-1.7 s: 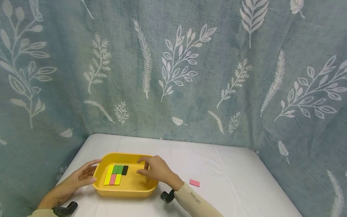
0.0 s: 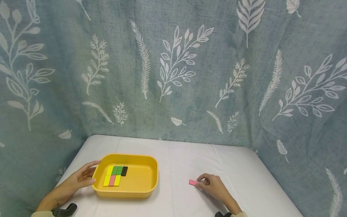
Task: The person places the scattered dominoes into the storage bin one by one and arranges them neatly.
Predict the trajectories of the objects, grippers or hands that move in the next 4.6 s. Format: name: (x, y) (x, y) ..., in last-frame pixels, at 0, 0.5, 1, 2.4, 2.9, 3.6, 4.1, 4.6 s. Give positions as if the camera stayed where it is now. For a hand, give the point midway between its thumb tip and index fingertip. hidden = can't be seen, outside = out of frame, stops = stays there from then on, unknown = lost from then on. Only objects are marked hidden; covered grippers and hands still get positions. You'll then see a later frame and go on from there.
pink domino: (194, 183) (195, 183) (195, 185) (196, 184) (194, 181) (190, 174) (186, 171) (181, 168)
right hand: (200, 179) (201, 183) (199, 180) (200, 181) (199, 179) (193, 173) (190, 169) (186, 167)

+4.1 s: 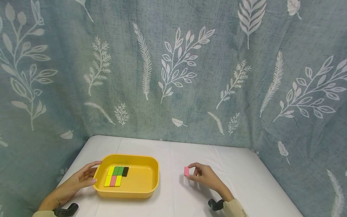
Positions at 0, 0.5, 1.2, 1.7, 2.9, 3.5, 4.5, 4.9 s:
pink domino: (187, 172) (182, 169) (173, 166) (165, 165) (147, 167) (138, 168) (128, 175) (124, 178)
right hand: (191, 170) (187, 167) (178, 165) (170, 164) (152, 166) (145, 167) (135, 173) (131, 176)

